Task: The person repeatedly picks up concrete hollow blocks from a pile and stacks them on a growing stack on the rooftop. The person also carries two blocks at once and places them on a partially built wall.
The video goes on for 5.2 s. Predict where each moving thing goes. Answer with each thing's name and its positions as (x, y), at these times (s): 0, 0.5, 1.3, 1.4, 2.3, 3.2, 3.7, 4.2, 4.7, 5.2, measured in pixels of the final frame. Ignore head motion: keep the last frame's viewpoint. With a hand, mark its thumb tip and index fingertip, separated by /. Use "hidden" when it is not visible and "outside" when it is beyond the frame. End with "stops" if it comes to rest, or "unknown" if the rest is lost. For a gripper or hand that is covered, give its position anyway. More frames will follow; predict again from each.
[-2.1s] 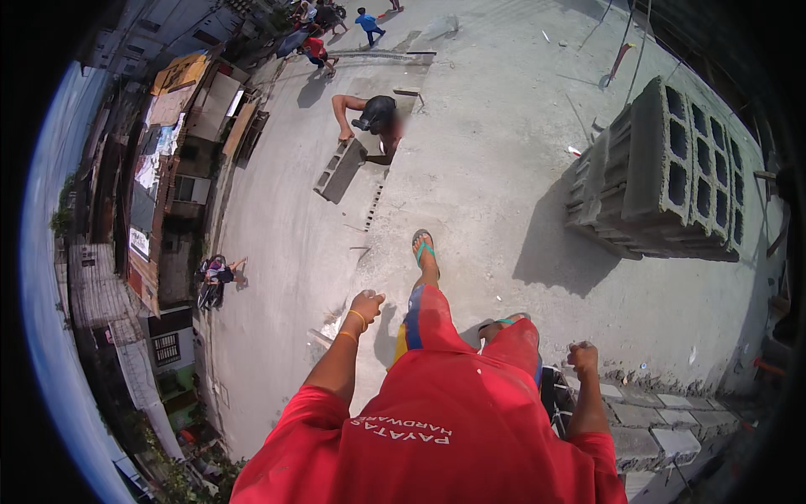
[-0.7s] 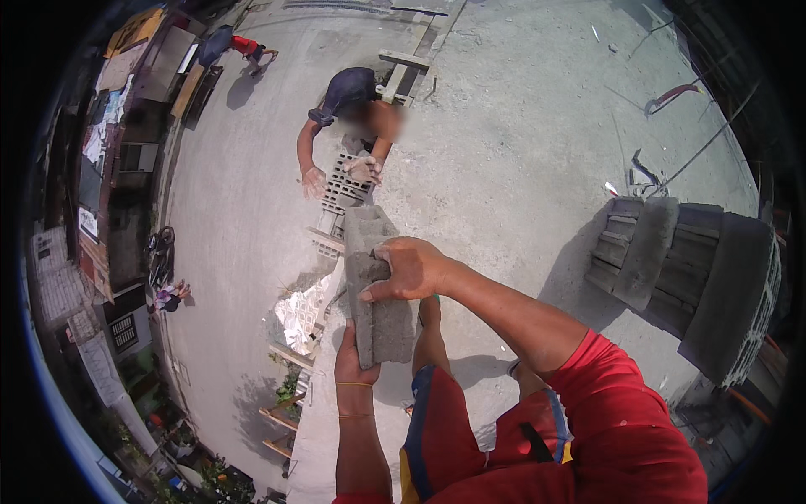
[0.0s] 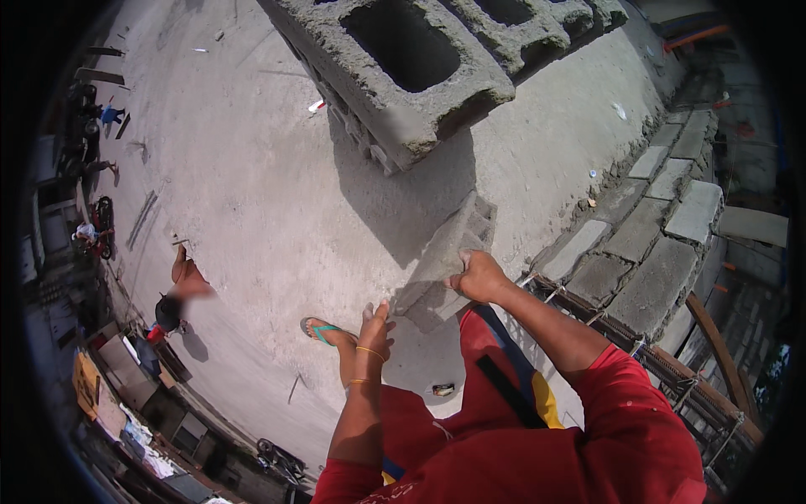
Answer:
gray concrete hollow block: (443, 262) (457, 170) (438, 162) stops
gray concrete hollow block: hidden hidden hidden hidden (197, 380) (216, 366) (299, 370) (443, 255) (463, 188) (461, 182)
left hand: (383, 303)/(375, 308) (369, 347)/(367, 342) (375, 345)/(379, 343) (368, 339)/(373, 337) (269, 387)/(276, 383) (240, 391)/(247, 394) (298, 412)/(296, 414) (395, 283)/(392, 273) (398, 284)/(377, 255) (328, 361)/(317, 351)
right hand: (448, 280)/(457, 263) (449, 166)/(460, 154) (401, 235)/(415, 234) (394, 257)/(405, 254) (229, 352)/(235, 337) (224, 373)/(230, 365) (296, 352)/(315, 355) (439, 261)/(441, 263) (464, 190)/(463, 197) (419, 233)/(430, 234)

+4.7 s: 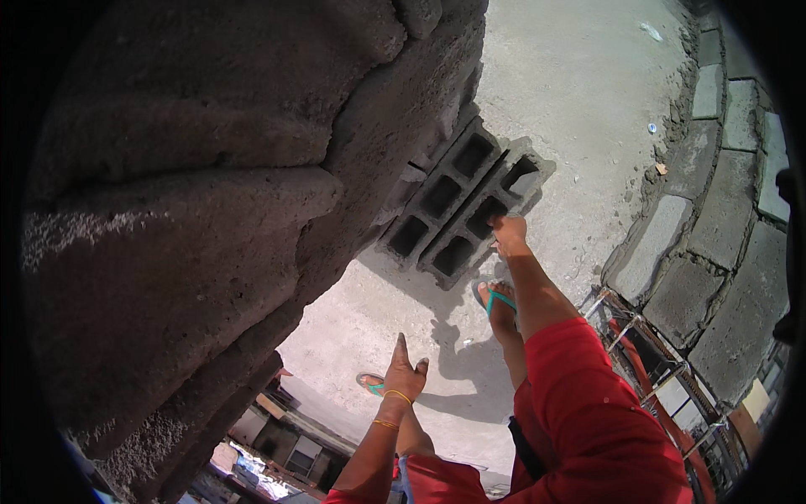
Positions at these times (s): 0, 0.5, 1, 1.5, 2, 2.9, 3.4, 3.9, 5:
gray concrete hollow block: hidden hidden hidden (283, 431) (283, 431) (316, 439) (461, 401) (536, 239) (513, 237)
left hand: (425, 362)/(396, 333) (372, 438)/(364, 426) (370, 460)/(372, 455) (370, 459)/(375, 454) (284, 468)/(286, 471) (297, 466)/(307, 461) (441, 466)/(432, 458) (495, 300)/(487, 286) (353, 445)/(352, 436)
right hand: (489, 216)/(492, 223) (440, 294)/(458, 287) (386, 404)/(394, 398) (337, 400)/(347, 392) (293, 436)/(306, 424) (324, 449)/(338, 444) (454, 422)/(469, 408) (537, 254)/(539, 260) (418, 397)/(419, 394)

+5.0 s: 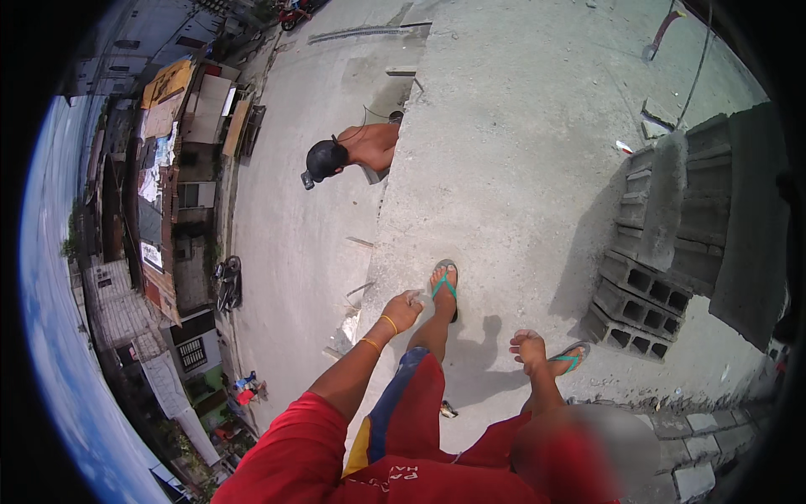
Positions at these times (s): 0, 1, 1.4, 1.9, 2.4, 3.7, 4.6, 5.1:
gray concrete hollow block: hidden (318, 195) (353, 222) (491, 357) (590, 386) (621, 364) stops
gray concrete hollow block: hidden hidden hidden hidden hidden (356, 179) (327, 178) (346, 243)
left hand: (422, 304)/(417, 292) (299, 188)/(303, 201) (340, 237)/(343, 245) (470, 398)/(461, 392) (578, 384)/(581, 375) (384, 299)/(379, 288) (329, 188)/(334, 197) (342, 254)/(348, 260)
right hand: (517, 337)/(515, 335) (421, 260)/(424, 268) (436, 242)/(433, 254) (513, 347)/(504, 363) (595, 393)/(588, 397) (503, 339)/(506, 347) (501, 337)/(504, 337) (514, 348)/(513, 344)

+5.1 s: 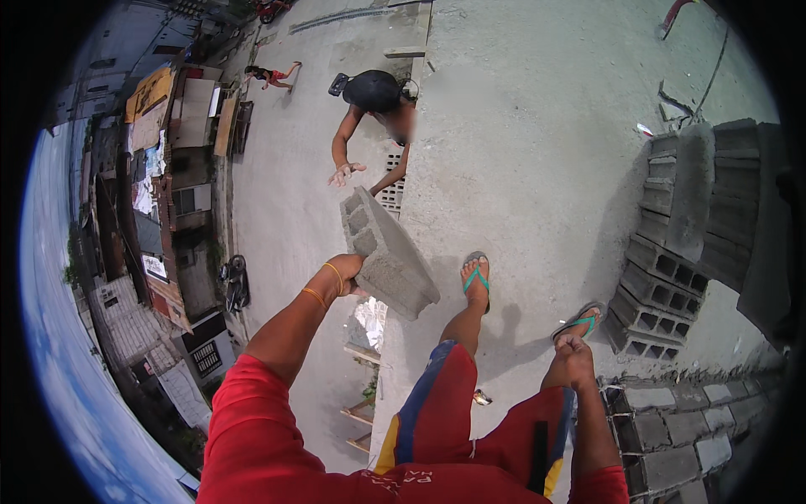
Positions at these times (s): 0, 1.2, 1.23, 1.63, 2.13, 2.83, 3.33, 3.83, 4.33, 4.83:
gray concrete hollow block: (385, 255) (688, 381) (692, 378) (714, 352) (714, 336) stops
gray concrete hollow block: hidden hidden hidden hidden hidden (363, 178) (329, 173) (374, 238) (607, 400) (683, 362)
left hand: (377, 264)/(382, 268) (694, 342)/(691, 337) (699, 339)/(696, 335) (731, 316)/(729, 316) (597, 329)/(597, 306) (402, 257)/(379, 245) (313, 164)/(296, 173) (356, 252)/(333, 249) (580, 443)/(589, 438) (697, 336)/(699, 338)
right hand: (560, 343)/(557, 338) (656, 382)/(648, 389) (660, 380)/(652, 387) (693, 354)/(683, 359) (702, 342)/(688, 350) (698, 353)/(705, 358) (613, 366)/(613, 365) (558, 298)/(562, 291) (612, 383)/(607, 365) (670, 381)/(672, 377)

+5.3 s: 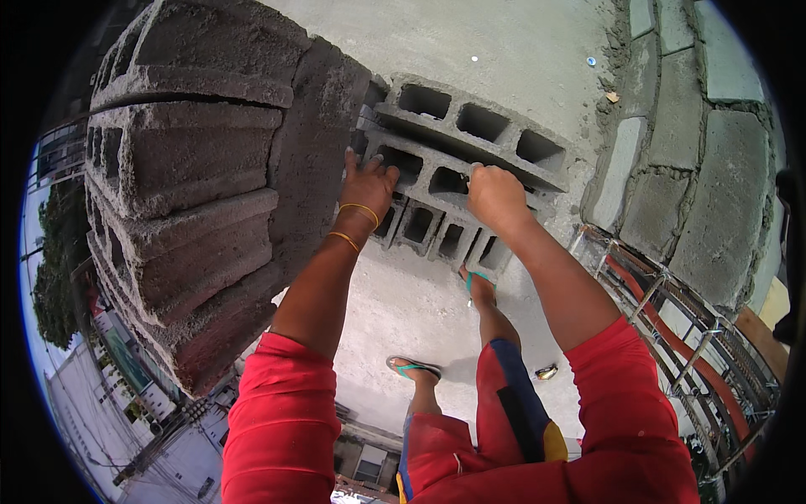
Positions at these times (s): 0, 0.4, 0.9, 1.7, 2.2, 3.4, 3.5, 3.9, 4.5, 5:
gray concrete hollow block: hidden hidden hidden hidden (320, 428) (339, 448) (344, 450) (386, 434) (453, 263) (439, 219)
left hand: (382, 183)/(388, 178) (406, 275)/(394, 255) (379, 403)/(381, 398) (394, 435)/(401, 432) (385, 437)/(389, 434) (337, 462)/(336, 465) (347, 468)/(342, 469) (366, 488)/(362, 483) (378, 285)/(381, 282) (387, 246)/(389, 221)
right hand: (479, 189)/(482, 184) (547, 168)/(548, 160) (451, 339)/(457, 336) (386, 380)/(391, 377) (396, 372)/(400, 369) (360, 411)/(361, 404) (342, 422)/(342, 412) (391, 415)/(410, 388) (478, 272)/(495, 276) (465, 232)/(481, 246)

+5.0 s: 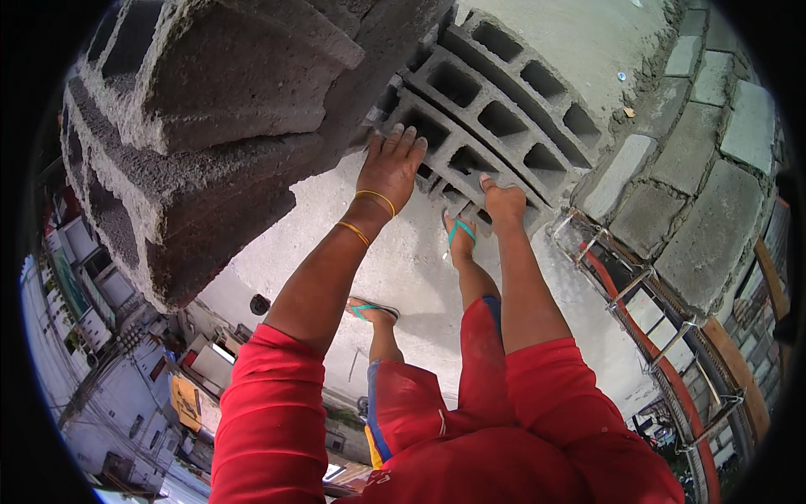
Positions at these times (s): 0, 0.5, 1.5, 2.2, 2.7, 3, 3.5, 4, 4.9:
gray concrete hollow block: hidden hidden (242, 389) (275, 393) (302, 410) (354, 394) (440, 273) (442, 216) (439, 193)
left hand: (406, 169)/(416, 143) (333, 356)/(330, 352) (262, 374)/(259, 382) (291, 399)/(291, 399) (337, 457)/(327, 451) (349, 451)/(349, 446) (339, 271)/(357, 258) (404, 192)/(405, 200) (336, 325)/(325, 325)
right hand: (484, 177)/(493, 196) (436, 270)/(444, 277) (386, 310)/(390, 297) (380, 331)/(386, 324) (308, 373)/(312, 358) (391, 351)/(406, 331) (458, 278)/(469, 284) (458, 232)/(469, 245) (442, 260)/(448, 262)

